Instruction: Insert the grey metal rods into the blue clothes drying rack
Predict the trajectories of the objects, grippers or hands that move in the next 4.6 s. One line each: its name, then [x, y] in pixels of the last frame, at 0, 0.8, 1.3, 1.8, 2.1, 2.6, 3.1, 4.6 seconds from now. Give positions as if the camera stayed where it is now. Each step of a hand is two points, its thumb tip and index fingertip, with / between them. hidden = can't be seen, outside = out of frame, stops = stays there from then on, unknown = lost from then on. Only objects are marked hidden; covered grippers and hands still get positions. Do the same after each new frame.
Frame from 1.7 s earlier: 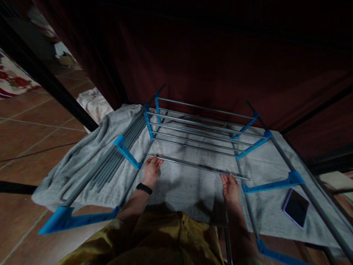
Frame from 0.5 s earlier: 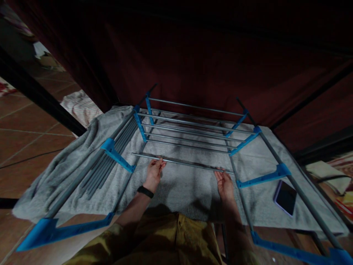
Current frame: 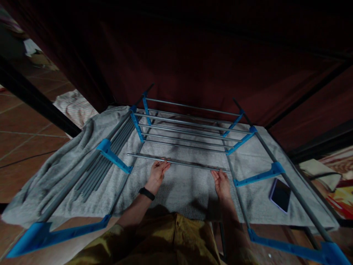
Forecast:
grey metal rod: [179, 163] [176, 161] [175, 161] [175, 162] [175, 162] [177, 162] [179, 163] [191, 166]
left hand: [167, 161]/[163, 161] [166, 160]/[160, 163] [167, 161]/[162, 161] [166, 161]/[160, 163] [167, 159]/[160, 164] [162, 158]/[159, 161] [151, 160]/[152, 158] [148, 160]/[150, 159]

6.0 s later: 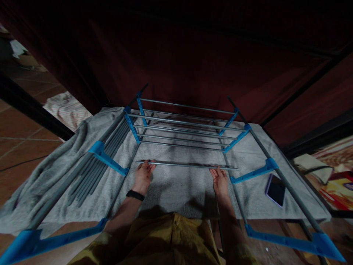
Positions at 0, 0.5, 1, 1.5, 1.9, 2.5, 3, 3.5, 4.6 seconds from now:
grey metal rod: [187, 165] [184, 164] [181, 162] [179, 158] [174, 155] [162, 149] [145, 140] [141, 129] [166, 100]
left hand: [148, 162]/[148, 161] [160, 160]/[154, 164] [156, 158]/[151, 160] [156, 150]/[151, 151] [152, 146]/[147, 144] [164, 150]/[158, 144] [170, 153]/[166, 148] [178, 159]/[174, 154] [173, 167]/[174, 158]
right hand: [217, 168]/[220, 172] [215, 169]/[218, 172] [217, 169]/[219, 172] [217, 170]/[221, 172] [218, 169]/[223, 171] [214, 167]/[216, 167] [201, 170]/[201, 171] [193, 172]/[190, 178] [193, 170]/[191, 172]

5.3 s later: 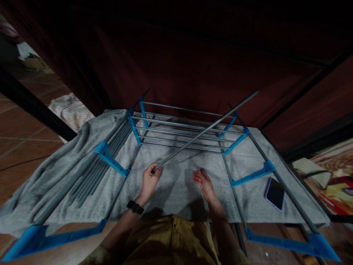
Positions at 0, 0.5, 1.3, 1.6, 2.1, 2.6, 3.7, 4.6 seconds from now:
grey metal rod: [190, 142] [187, 150] [188, 161] [185, 168] [183, 173] [182, 176] [179, 178] [180, 179]
left hand: [161, 168]/[161, 169] [154, 171]/[155, 172] [149, 176]/[150, 174] [148, 178]/[149, 175] [146, 178]/[147, 177] [146, 180]/[147, 178] [146, 177]/[148, 178] [144, 183]/[154, 174]
right hand: [198, 171]/[197, 173] [200, 170]/[199, 172] [211, 166]/[211, 163] [215, 167]/[214, 165] [215, 169]/[213, 171] [215, 175]/[212, 176] [211, 179]/[210, 179] unknown

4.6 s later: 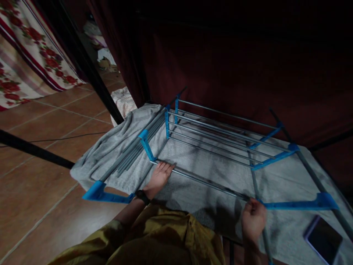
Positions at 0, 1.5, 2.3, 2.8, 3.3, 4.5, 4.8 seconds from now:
left hand: [167, 173]/[176, 167] [157, 158]/[155, 156] [156, 166]/[155, 157] [155, 164]/[155, 157] [155, 166]/[155, 157] [159, 161]/[156, 159] [159, 160]/[155, 158]

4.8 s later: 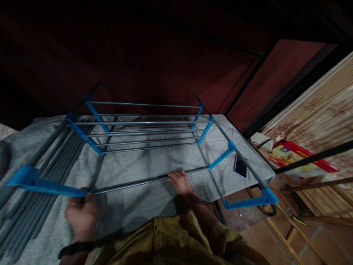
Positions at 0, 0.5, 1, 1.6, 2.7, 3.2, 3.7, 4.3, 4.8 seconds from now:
left hand: [96, 191]/[88, 192] [94, 197]/[88, 195] [124, 196]/[135, 184] [126, 195]/[138, 182] [124, 195]/[137, 182] [120, 195]/[126, 186] [83, 202]/[68, 207] [88, 189]/[85, 189] [86, 186]/[84, 185]
right hand: [169, 179]/[167, 179] [171, 179]/[168, 180] [171, 179]/[169, 180] [178, 180]/[178, 178] [179, 178]/[177, 178] [181, 176]/[179, 172] [209, 167]/[210, 169] [211, 162]/[213, 160] [210, 160]/[211, 160]

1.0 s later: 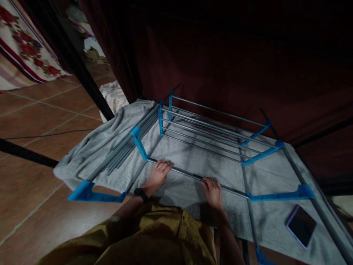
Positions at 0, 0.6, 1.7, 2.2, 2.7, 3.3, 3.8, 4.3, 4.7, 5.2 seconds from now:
grey metal rod: [193, 176] [194, 177] [192, 176] [194, 176] [192, 175] [193, 174] [193, 171] [194, 166] stops
left hand: [164, 172]/[174, 168] [165, 172]/[176, 167] [164, 171]/[175, 167] [163, 169]/[168, 165] [143, 161]/[135, 159] [149, 154]/[147, 153] [149, 151]/[147, 149] [153, 148]/[151, 146] stops
right hand: [204, 181]/[201, 181] [210, 187]/[209, 185] [211, 185]/[208, 184] [215, 185]/[213, 180] [251, 195]/[249, 197] [256, 191]/[258, 189] [255, 188]/[256, 188] [256, 180]/[256, 181] stops

